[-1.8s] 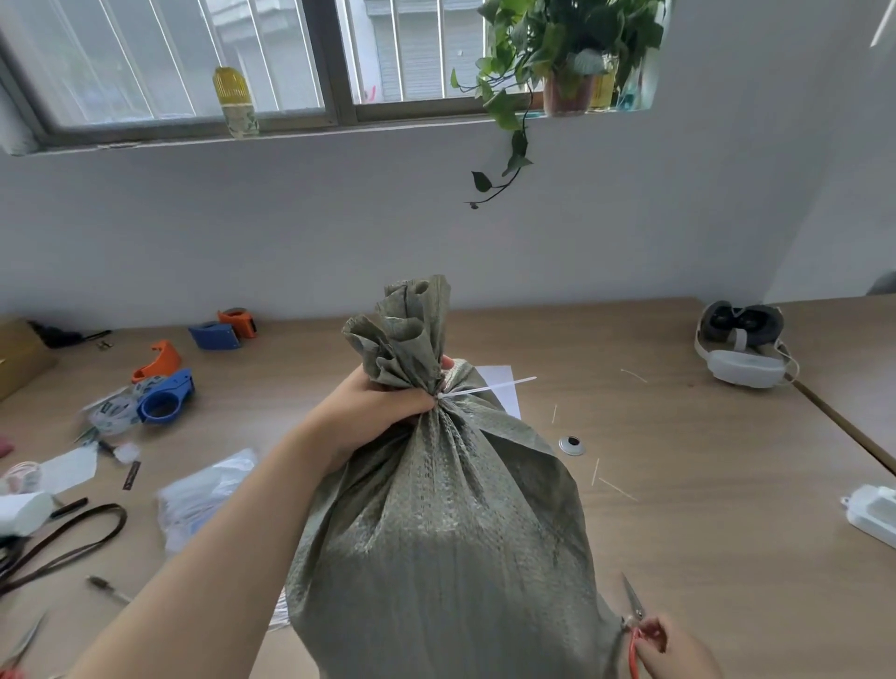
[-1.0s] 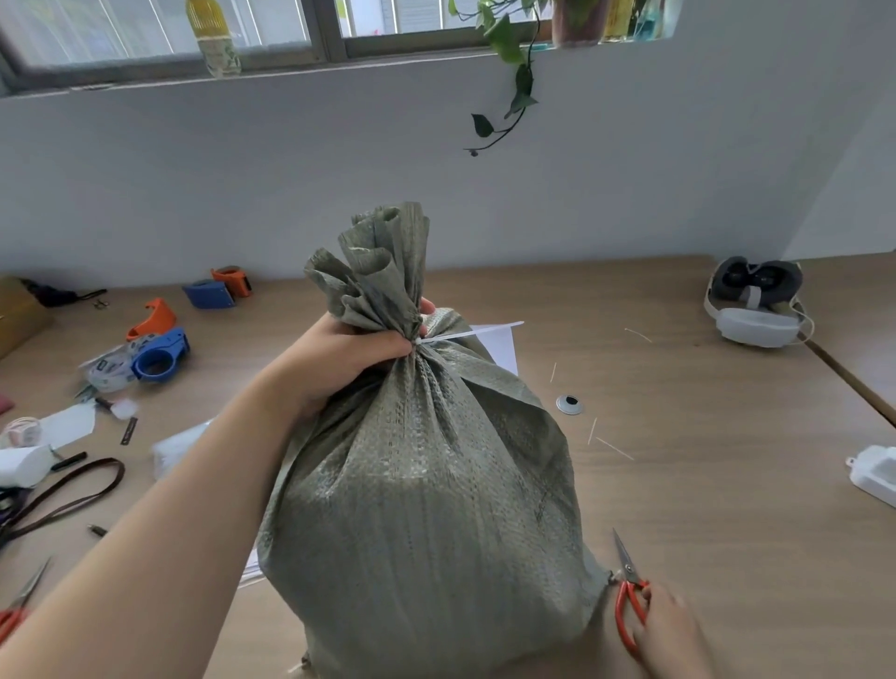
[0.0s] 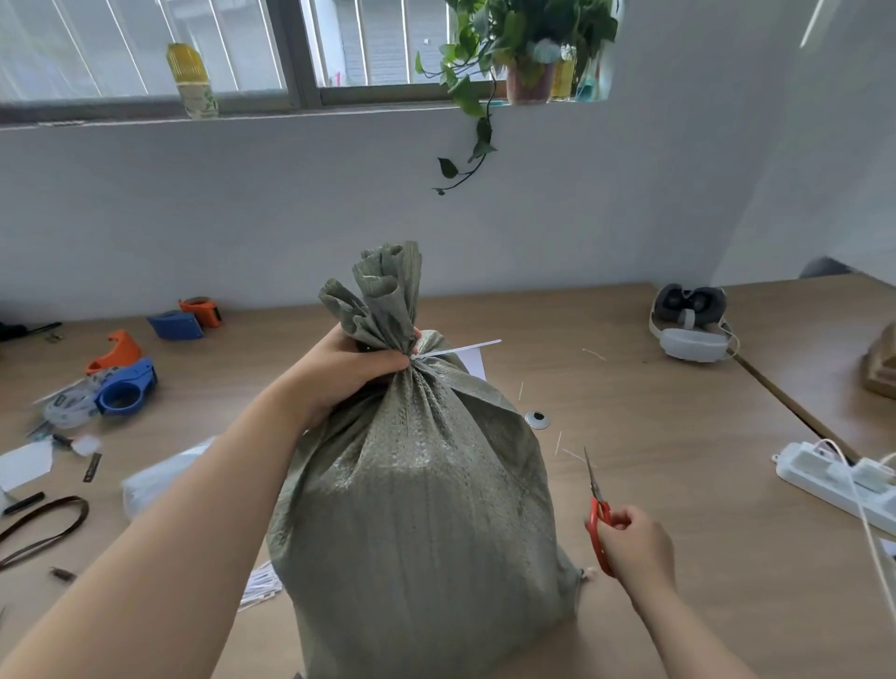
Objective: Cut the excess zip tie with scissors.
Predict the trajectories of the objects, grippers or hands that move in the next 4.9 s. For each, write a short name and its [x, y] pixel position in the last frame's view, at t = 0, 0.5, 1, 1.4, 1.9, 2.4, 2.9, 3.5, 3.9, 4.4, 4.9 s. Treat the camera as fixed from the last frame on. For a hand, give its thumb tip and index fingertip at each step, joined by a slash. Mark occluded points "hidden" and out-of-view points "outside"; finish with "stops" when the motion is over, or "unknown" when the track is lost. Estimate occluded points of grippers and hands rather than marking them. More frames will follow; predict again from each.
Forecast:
gray-green woven sack: [417, 511] [420, 500] [417, 485] [419, 478] [420, 481] [420, 485] [418, 488] [423, 486] stops
red-handled scissors: [599, 515] [563, 421] [506, 414] [456, 394] [438, 385] [439, 387] [442, 391] [476, 391] [544, 413] [592, 507] [598, 572]
left hand: [406, 363]/[420, 336] [412, 360]/[412, 335] [403, 344]/[401, 329] [404, 333]/[400, 322] [407, 336]/[405, 332] [411, 338]/[410, 333] [409, 339]/[409, 333] [415, 338]/[415, 331] [420, 336]/[424, 328] [419, 337]/[425, 329] [415, 339]/[419, 333]
right hand: [591, 511]/[600, 536] [538, 412]/[556, 435] [489, 401]/[506, 434] [436, 371]/[463, 412] [421, 357]/[441, 403] [421, 356]/[440, 404] [425, 369]/[446, 410] [463, 403]/[482, 409] [536, 434]/[547, 427] [581, 518]/[598, 529] [589, 590]/[607, 604]

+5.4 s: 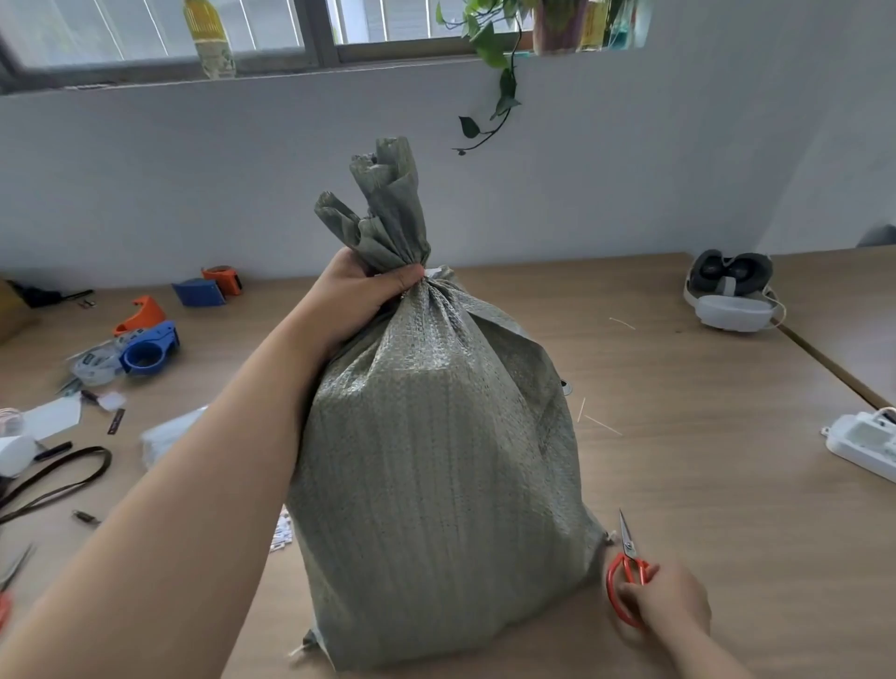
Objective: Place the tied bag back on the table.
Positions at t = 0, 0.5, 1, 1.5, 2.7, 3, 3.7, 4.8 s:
gray-green woven sack: [434, 434] [433, 440] [422, 451] [417, 455] [412, 445] [417, 443] [410, 356] [411, 199]
red-handled scissors: [629, 567] [627, 573] [609, 574] [609, 574] [609, 574] [609, 574] hidden hidden
left hand: [419, 269]/[422, 258] [416, 276]/[418, 263] [396, 274]/[395, 270] [308, 316]/[313, 289] [267, 417]/[315, 407] [278, 413]/[326, 408] [286, 319]/[335, 324] [327, 183]/[356, 187]
right hand: [612, 590]/[633, 597] [616, 543]/[642, 542] [570, 381]/[579, 366] [514, 348]/[523, 314] [492, 435]/[493, 398] [498, 437]/[498, 403] [508, 313]/[496, 311] [468, 165]/[475, 175]

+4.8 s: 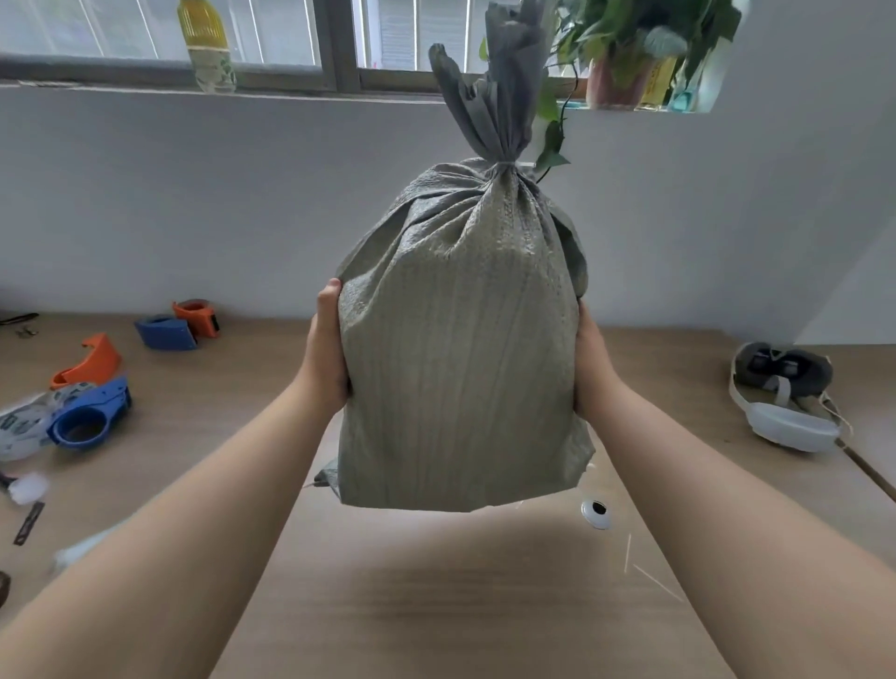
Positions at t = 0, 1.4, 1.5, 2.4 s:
gray-green woven sack: [462, 322] [436, 332] stops
left hand: [344, 282]/[384, 288] [358, 311]/[377, 320] [358, 310]/[379, 318] [356, 304]/[368, 314]
right hand: [556, 299]/[544, 286] [488, 329]/[503, 314] [489, 331]/[503, 318] [494, 330]/[510, 314]

